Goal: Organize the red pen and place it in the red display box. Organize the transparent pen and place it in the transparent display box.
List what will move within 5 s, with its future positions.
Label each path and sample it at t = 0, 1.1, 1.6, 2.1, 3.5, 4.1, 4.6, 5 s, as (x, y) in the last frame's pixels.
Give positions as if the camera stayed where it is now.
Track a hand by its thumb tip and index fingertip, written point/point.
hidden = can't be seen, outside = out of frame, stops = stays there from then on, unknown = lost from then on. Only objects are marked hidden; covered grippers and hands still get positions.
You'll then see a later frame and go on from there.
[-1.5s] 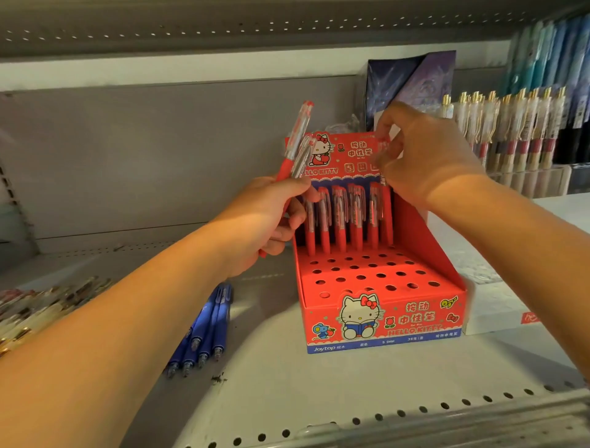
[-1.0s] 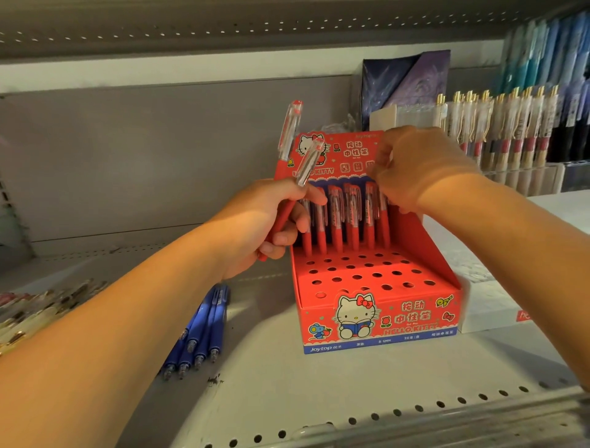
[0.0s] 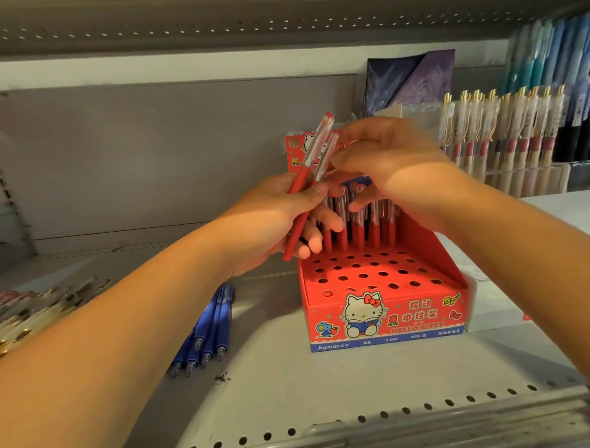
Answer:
red pen with clear cap: (310, 197) (328, 208) (319, 222) (315, 226) (315, 226) (315, 226) (315, 226) hidden
red pen with clear cap: (302, 173) (284, 166) (297, 156) (307, 166) (331, 224) (331, 224) (331, 224) hidden
left hand: (325, 185)/(338, 195) (281, 163)/(296, 170) (298, 152)/(307, 156) (311, 163)/(317, 169) (297, 247)/(317, 247) (299, 239)/(300, 227) (99, 312)/(103, 286) outside
right hand: (330, 160)/(324, 146) (326, 174)/(343, 149) (306, 198)/(321, 175) (328, 163)/(320, 160) (330, 211)/(323, 190) (325, 186)/(319, 171) (200, 312)/(189, 267) outside

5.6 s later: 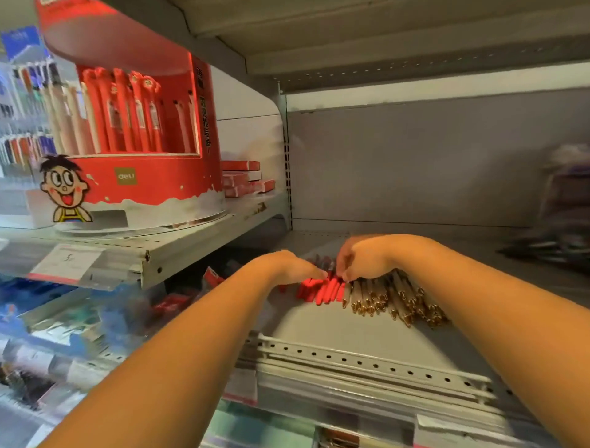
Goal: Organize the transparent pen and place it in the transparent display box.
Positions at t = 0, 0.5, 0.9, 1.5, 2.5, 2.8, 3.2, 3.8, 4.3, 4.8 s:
bunch of red pens: (322, 285) (317, 285) (316, 287) (305, 279) (310, 252) (333, 222) (439, 224) outside outside outside
red pen with clear cap: hidden (344, 288) (339, 291) (335, 293) (362, 235) (388, 212) (576, 218) outside outside outside
left hand: (327, 272)/(298, 280) (334, 281)/(325, 296) (327, 284)/(314, 298) (319, 279)/(311, 278) (320, 258)/(317, 266) (350, 222)/(347, 234) (477, 234)/(469, 238) outside outside outside
right hand: (341, 276)/(336, 279) (339, 276)/(344, 284) (335, 286)/(345, 296) (330, 282)/(338, 282) (360, 237)/(366, 245) (390, 231)/(387, 227) (552, 234)/(530, 232) outside outside outside

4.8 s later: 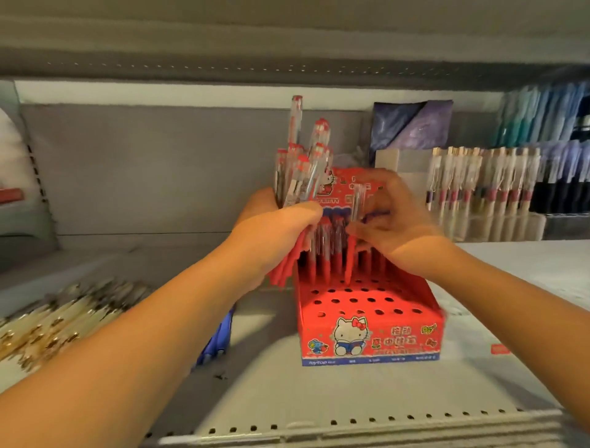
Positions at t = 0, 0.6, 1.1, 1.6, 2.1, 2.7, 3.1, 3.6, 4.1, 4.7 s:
bunch of red pens: (296, 208) (280, 218) (298, 222) (307, 230) (300, 225) (299, 225) (300, 225) (301, 228) stops
red pen with clear cap: (353, 234) (349, 245) (345, 251) stops
red pen with clear cap: hidden hidden hidden (332, 234) (366, 239) (371, 237) (366, 248) (362, 251) stops
red pen with clear cap: hidden hidden hidden hidden hidden (320, 219) (322, 223) (329, 223) (354, 220) (379, 233)
left hand: (317, 218)/(312, 230) (295, 226)/(292, 240) (321, 228)/(315, 238) (329, 235)/(325, 249) (325, 225)/(317, 243) (326, 226)/(313, 241) (329, 228)/(313, 245) (331, 235)/(321, 247) (332, 228)/(325, 244) (325, 231)/(326, 230)
right hand: (344, 227)/(354, 179) (340, 235)/(345, 207) (342, 213)/(346, 203) (343, 210)/(352, 197) (365, 189)/(369, 175) (363, 197)/(365, 183) (361, 209)/(362, 202) (351, 211)/(353, 199) (378, 192)/(374, 177) (387, 197)/(376, 184)

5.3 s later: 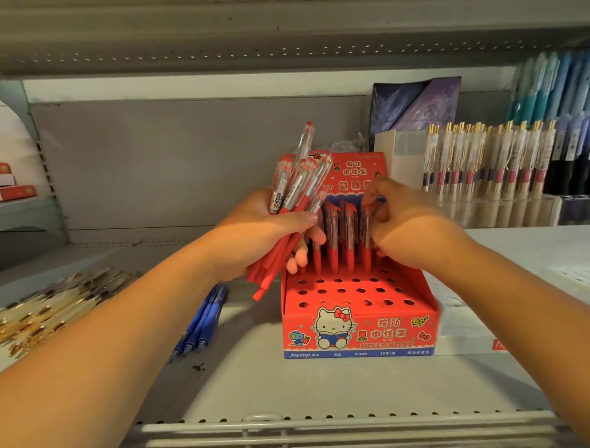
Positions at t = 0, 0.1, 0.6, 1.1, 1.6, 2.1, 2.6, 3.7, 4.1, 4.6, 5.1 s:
bunch of red pens: (288, 216) (288, 216) (293, 220) (289, 214) (287, 214) (287, 216) (289, 217) (274, 200) (275, 204) (280, 204) (285, 210)
red pen with clear cap: (289, 246) (290, 246) (295, 250) (334, 213) (385, 216) (385, 231) (385, 238) (384, 245) stops
red pen with clear cap: hidden hidden hidden hidden hidden hidden hidden (334, 216) (313, 238) (302, 246) (302, 253)
left hand: (314, 218)/(316, 227) (316, 217)/(318, 226) (325, 217)/(329, 223) (320, 210)/(320, 218) (318, 209)/(312, 221) (318, 210)/(314, 217) (321, 211)/(315, 226) (293, 188)/(289, 201) (300, 188)/(293, 202) (308, 190)/(305, 200) (318, 197)/(315, 209)
right hand: (378, 222)/(360, 207) (375, 213)/(362, 206) (327, 205)/(329, 196) (361, 162)/(370, 153) (383, 165)/(381, 158) (382, 184)/(379, 181) (381, 202)/(391, 202) (356, 180)/(376, 163) (321, 209)/(324, 189) (313, 217)/(302, 205) (332, 187)/(337, 174)

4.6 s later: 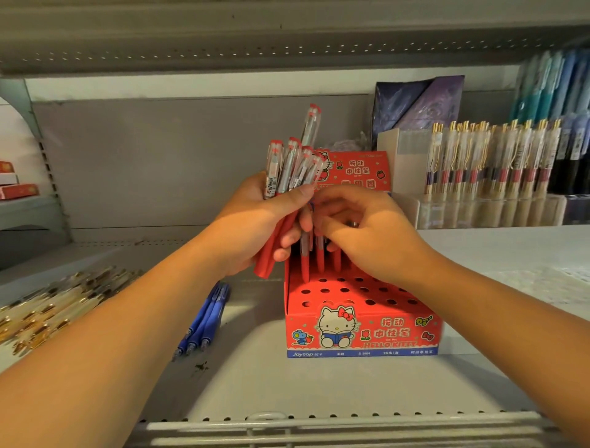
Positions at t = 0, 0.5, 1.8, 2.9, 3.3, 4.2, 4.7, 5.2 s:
bunch of red pens: (283, 203) (288, 208) (285, 211) (285, 221) stops
red pen with clear cap: hidden (306, 224) (321, 247) stops
red pen with clear cap: hidden hidden (321, 187) (350, 223) (339, 243) stops
red pen with clear cap: hidden hidden hidden hidden hidden (315, 225) (360, 219) (362, 230)
left hand: (311, 189)/(308, 199) (321, 196)/(318, 208) (320, 202)/(313, 221) (314, 205)/(317, 223) (321, 199)/(327, 218) (326, 206)/(336, 213) (319, 201)/(328, 213) (318, 203)/(322, 216)
right hand: (316, 216)/(305, 204) (336, 186)/(340, 172) (335, 187)/(337, 174) (351, 187)/(350, 161) (340, 217)/(334, 203) (343, 178)/(344, 163) (360, 169)/(369, 151) (352, 190)/(360, 175)

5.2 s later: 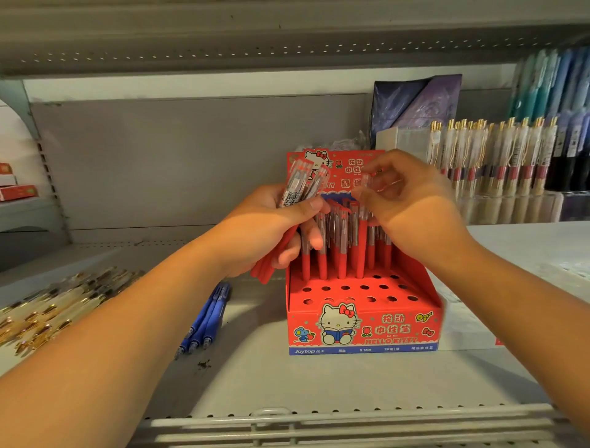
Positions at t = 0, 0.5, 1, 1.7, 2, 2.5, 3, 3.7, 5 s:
bunch of red pens: (289, 220) (292, 223) (293, 227) (289, 218) (294, 217) (309, 225) (311, 231) (302, 216) (319, 229)
red pen with clear cap: (362, 227) (357, 241) stops
red pen with clear cap: hidden hidden (316, 228) (379, 213) (374, 226) (377, 240) stops
red pen with clear cap: hidden hidden hidden hidden hidden (319, 225) (328, 230) (397, 217) (396, 244)
left hand: (319, 201)/(322, 214) (323, 205)/(327, 216) (334, 209)/(341, 220) (301, 211)/(319, 206) (309, 205)/(321, 196) (328, 210)/(344, 194) (338, 218)/(357, 199) (307, 191)/(340, 193) (332, 210)/(334, 181)
right hand: (352, 188)/(360, 173) (347, 198)/(367, 215) (344, 182)/(348, 166) (387, 162)/(374, 148) (376, 184)/(362, 173) (374, 202)/(372, 200) (335, 178)/(343, 166) (392, 165)/(405, 145) (358, 170)/(361, 156)

